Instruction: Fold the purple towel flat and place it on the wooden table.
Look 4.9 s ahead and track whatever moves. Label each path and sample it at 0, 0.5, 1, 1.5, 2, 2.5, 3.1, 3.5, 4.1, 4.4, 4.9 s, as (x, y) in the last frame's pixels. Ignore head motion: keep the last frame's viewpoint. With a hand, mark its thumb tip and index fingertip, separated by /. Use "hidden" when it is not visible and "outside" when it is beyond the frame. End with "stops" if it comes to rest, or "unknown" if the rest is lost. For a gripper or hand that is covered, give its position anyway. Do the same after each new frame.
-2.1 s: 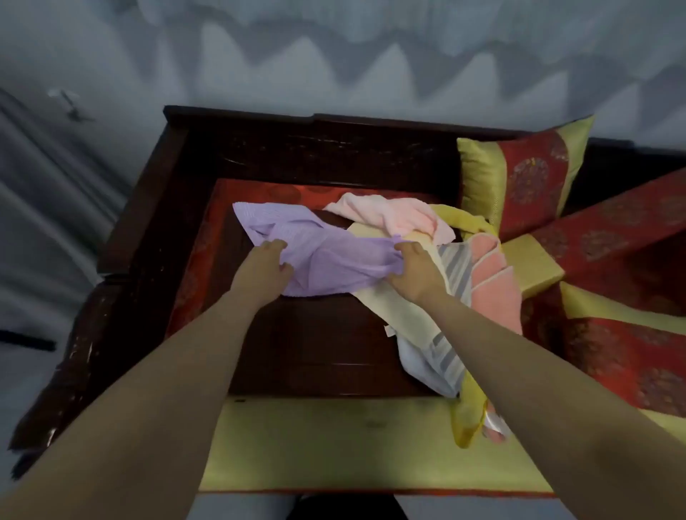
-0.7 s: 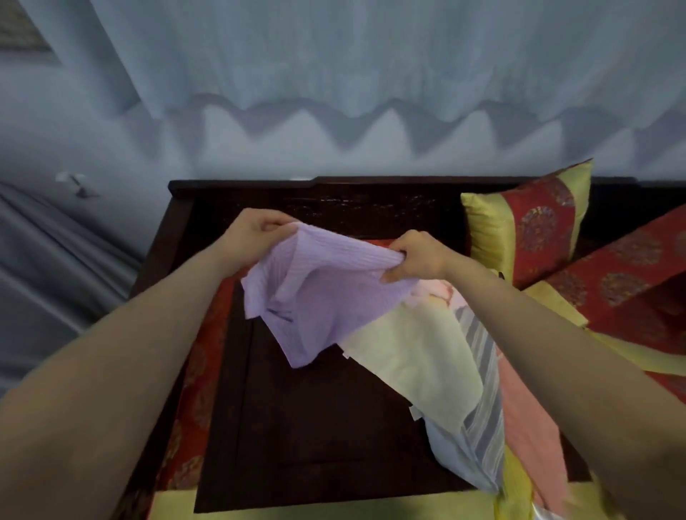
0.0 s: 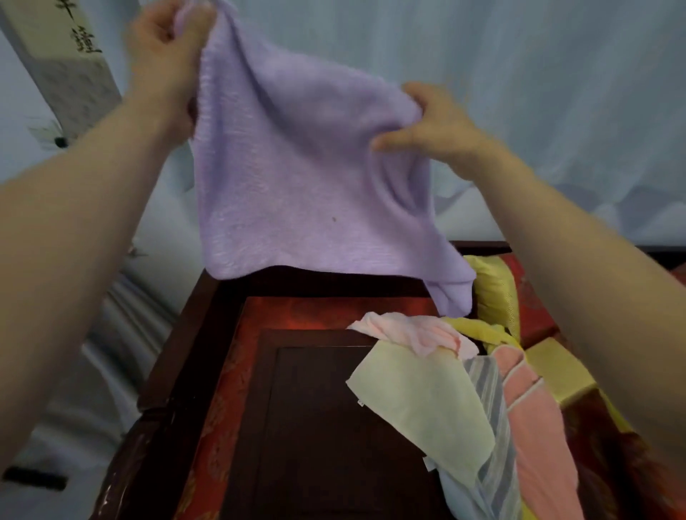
purple towel: (316, 177) (373, 310) (378, 295) (345, 283) (335, 264) (323, 392) (325, 344) (322, 307) (323, 314) (315, 231) (298, 227)
left hand: (215, 11)/(212, 28) (285, 296)/(283, 320) (345, 336)/(338, 332) (257, 240)/(250, 240) (230, 223)/(210, 219) (260, 473)/(259, 474) (306, 382)/(296, 382) (290, 347)/(291, 349) (294, 352)/(291, 355) (269, 298)/(261, 304) (237, 244)/(230, 243)
right hand: (371, 141)/(391, 123) (360, 207)/(355, 216) (374, 202)/(367, 213) (420, 222)/(421, 232) (419, 226)/(411, 221) (409, 453)/(407, 431) (378, 373)/(377, 369) (382, 348)/(377, 336) (420, 355)/(427, 355) (391, 266)/(403, 276) (398, 228)/(394, 225)

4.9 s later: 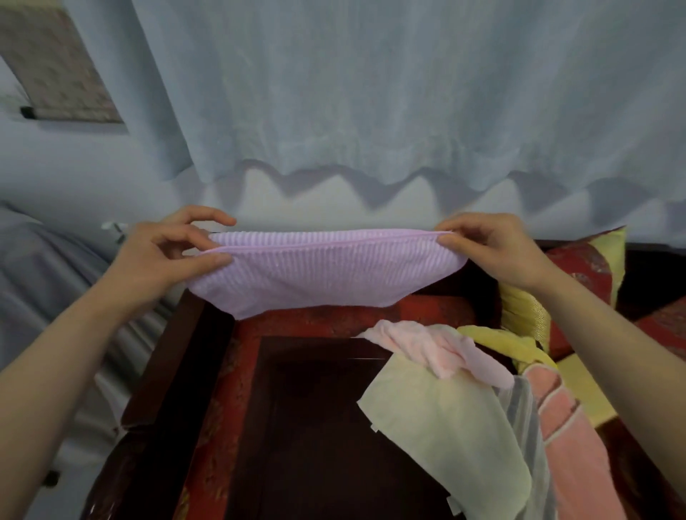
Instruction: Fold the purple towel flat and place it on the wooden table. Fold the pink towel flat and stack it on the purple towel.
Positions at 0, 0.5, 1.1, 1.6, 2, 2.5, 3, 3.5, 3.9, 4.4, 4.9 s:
purple towel: (327, 270) (315, 383) (341, 379) (344, 471) (338, 437) (329, 426) (291, 426) stops
light pink scalloped towel: (439, 348) (439, 348) (439, 348) (439, 348) (439, 348) (439, 348) (419, 346) (463, 378) (422, 330) (404, 286) (400, 280)
left hand: (232, 261)/(223, 259) (212, 248)/(214, 252) (249, 372)/(261, 332) (282, 497)/(280, 507) (269, 412)/(258, 405) (304, 460)/(292, 413) (341, 396)/(334, 372) (398, 316)/(418, 322) (409, 301)/(418, 282) (320, 234)/(326, 225) (259, 244)/(267, 235)
right hand: (440, 239)/(435, 235) (438, 244)/(439, 256) (440, 299)/(431, 292) (433, 448)/(441, 456) (384, 374)/(385, 361) (360, 437)/(366, 402) (441, 338)/(445, 340) (479, 318)/(487, 329) (452, 296)/(459, 329) (496, 187)/(486, 203) (539, 263)/(555, 266)

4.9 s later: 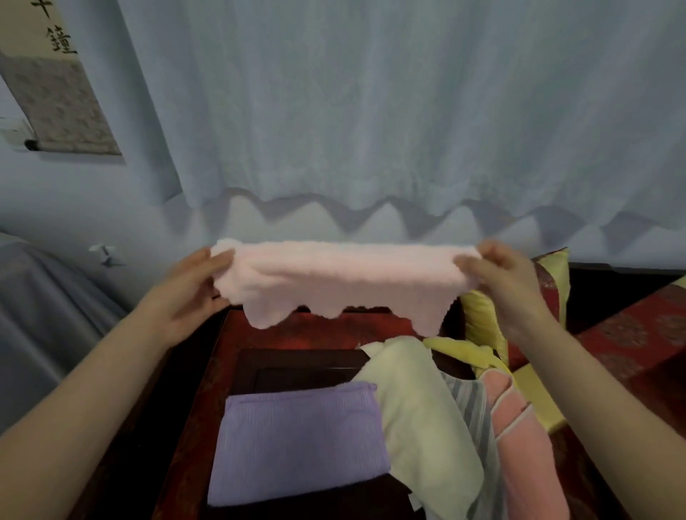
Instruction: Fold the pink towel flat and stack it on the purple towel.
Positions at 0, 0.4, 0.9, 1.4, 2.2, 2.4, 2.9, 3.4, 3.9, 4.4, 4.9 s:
light pink scalloped towel: (345, 279) (337, 436) (334, 437) (331, 409) (355, 427) (354, 428) (357, 378) (340, 313) (322, 419) (322, 400) (308, 377)
left hand: (233, 250)/(241, 244) (264, 470)/(261, 463) (273, 379)/(271, 355) (287, 358)/(281, 353) (307, 370)/(309, 363) (315, 376)/(319, 350) (306, 329)/(292, 326) (258, 332)/(233, 312) (256, 443)/(253, 438) (276, 390)/(262, 379) (269, 380)/(259, 381)
right hand: (454, 265)/(465, 267) outside/(422, 501) (361, 357)/(362, 348) (358, 352)/(359, 350) (416, 375)/(423, 371) (415, 383)/(417, 369) (438, 327)/(438, 326) (437, 311)/(439, 313) (408, 427)/(410, 429) (375, 377)/(390, 369) (377, 369)/(386, 370)

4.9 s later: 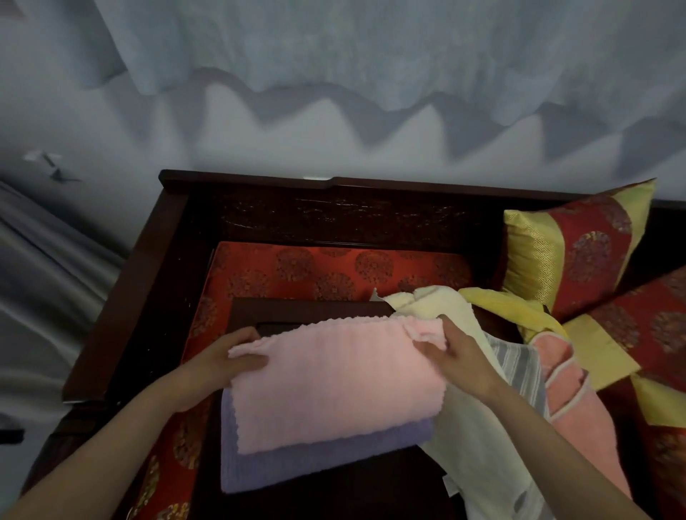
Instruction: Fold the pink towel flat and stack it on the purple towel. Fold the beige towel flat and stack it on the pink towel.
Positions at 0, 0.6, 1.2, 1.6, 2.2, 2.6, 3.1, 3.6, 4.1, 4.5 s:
light pink scalloped towel: (338, 383) (315, 410) (226, 392) stops
beige towel: (472, 418) (472, 418) (504, 396) (588, 410) hidden hidden hidden (515, 228) hidden (361, 473)
left hand: (273, 358)/(259, 358) (236, 383)/(219, 364) (415, 319)/(409, 300) (459, 316)/(452, 306) outside (409, 253)/(420, 245) (317, 71)/(326, 37) (197, 7)/outside (139, 358)/(175, 313) (204, 474)/(225, 468)
right hand: (417, 340)/(428, 340) (392, 342)/(409, 328) (490, 359)/(500, 367) (519, 358)/(526, 372) (630, 292)/(539, 302) (592, 244)/(535, 259) (599, 151)/(560, 162) (516, 150)/(524, 145) (532, 359)/(513, 321) (454, 463)/(434, 460)

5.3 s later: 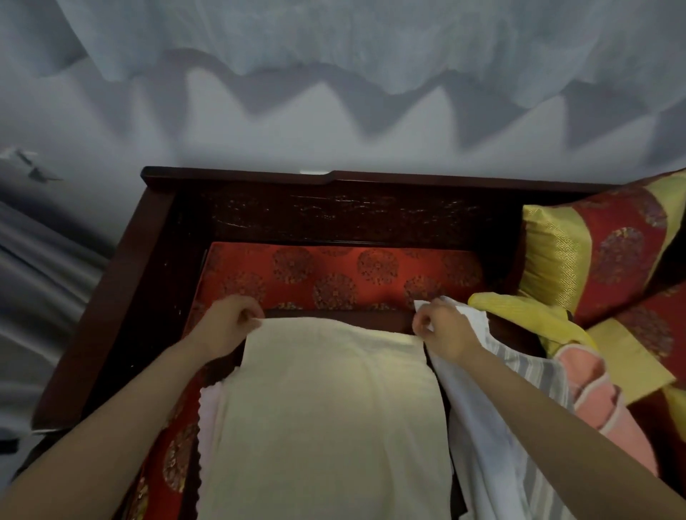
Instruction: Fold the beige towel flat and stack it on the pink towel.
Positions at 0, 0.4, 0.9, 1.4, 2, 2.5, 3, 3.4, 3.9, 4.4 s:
beige towel: (332, 418) (339, 428) (332, 423) (332, 432) (331, 431) outside hidden (347, 495) (340, 417) (342, 423)
left hand: (254, 320)/(260, 323) (258, 434)/(268, 427) (250, 360)/(257, 363) (239, 374)/(235, 369) (241, 362)/(242, 352) (44, 427)/(52, 373) outside outside (245, 378)/(234, 383) (240, 389)/(227, 389)
right hand: (424, 329)/(418, 334) (378, 390)/(352, 358) (431, 442)/(444, 423) (402, 348)/(414, 344) (432, 362)/(424, 350) (576, 325)/(607, 260) (627, 430)/outside (488, 492)/(491, 480) (423, 339)/(426, 343) (434, 335)/(443, 354)

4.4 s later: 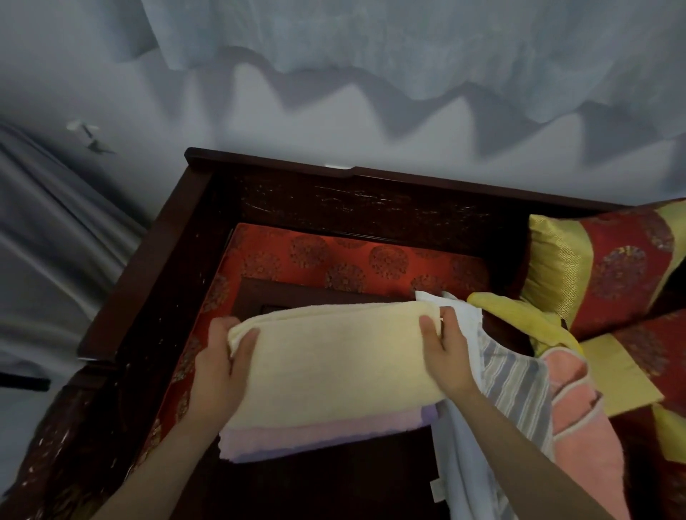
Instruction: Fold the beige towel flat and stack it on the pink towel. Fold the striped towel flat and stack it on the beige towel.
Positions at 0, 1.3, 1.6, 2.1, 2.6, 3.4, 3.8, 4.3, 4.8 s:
beige towel: (334, 365) (306, 381) (320, 356) (309, 369) stops
gray striped towel with white back: (498, 397) (498, 397) (498, 397) (488, 414) (678, 454) (638, 201) (397, 294) (405, 344) outside
left hand: (254, 331)/(244, 330) (270, 339)/(268, 336) (290, 320)/(286, 290) (355, 345)/(351, 317) (510, 387)/(466, 272) unknown
right hand: (425, 315)/(431, 331) (350, 332)/(357, 320) (364, 324)/(365, 310) (465, 377)/(482, 382) (676, 320)/(653, 317) (611, 346)/(617, 329) outside (658, 280)/(624, 249) (597, 220)/(655, 208)

